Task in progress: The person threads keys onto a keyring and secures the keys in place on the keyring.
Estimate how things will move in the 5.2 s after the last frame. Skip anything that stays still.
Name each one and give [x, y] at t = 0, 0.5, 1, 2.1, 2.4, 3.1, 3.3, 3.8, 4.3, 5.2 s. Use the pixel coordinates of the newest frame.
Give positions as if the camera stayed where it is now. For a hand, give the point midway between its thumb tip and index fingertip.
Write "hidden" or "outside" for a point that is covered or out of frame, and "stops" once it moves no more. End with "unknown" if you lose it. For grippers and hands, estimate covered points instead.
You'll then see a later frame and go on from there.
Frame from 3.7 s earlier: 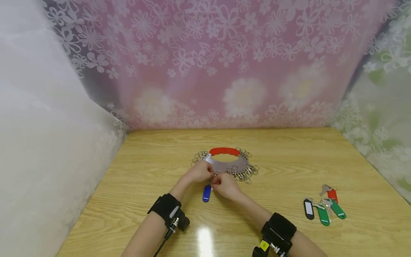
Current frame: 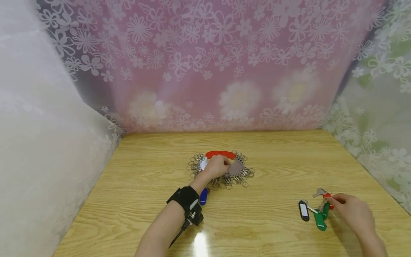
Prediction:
key with green tag: [326, 208] [332, 194] [311, 180] [258, 157] [254, 156] [246, 156] [245, 159] [242, 164] [241, 169] [239, 172]
left hand: [234, 166] [231, 174] [228, 175] [228, 172] [229, 170] [228, 172] [228, 173] [231, 171] stops
right hand: [331, 197] [340, 189] [319, 174] [263, 149] unknown

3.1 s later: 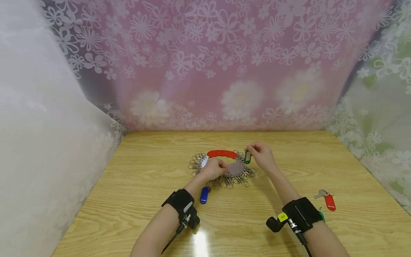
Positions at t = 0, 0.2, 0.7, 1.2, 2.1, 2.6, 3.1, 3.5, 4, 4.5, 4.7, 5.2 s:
key with green tag: [247, 156] [247, 158] [243, 164] [242, 168] [240, 172] [238, 173] [236, 175] stops
right hand: [249, 147] [247, 148] [241, 154] [239, 157] [238, 161] [234, 163] [231, 165] stops

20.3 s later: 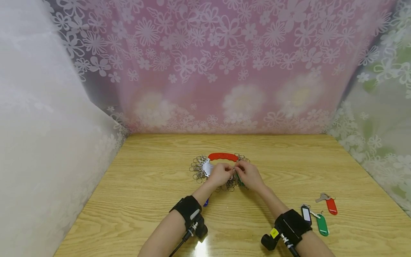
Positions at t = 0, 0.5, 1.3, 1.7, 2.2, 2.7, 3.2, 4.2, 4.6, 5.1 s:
key with green tag: [240, 178] [239, 177] [235, 184] [233, 190] [231, 195] [231, 197] [231, 196] stops
left hand: [237, 172] [236, 171] [234, 174] [234, 180] [232, 185] [233, 185] [197, 167] [195, 169] [197, 171] [197, 165]
right hand: [237, 169] [237, 168] [236, 174] [237, 181] [237, 188] [238, 190] [238, 190] [245, 191] [278, 193] [333, 191]

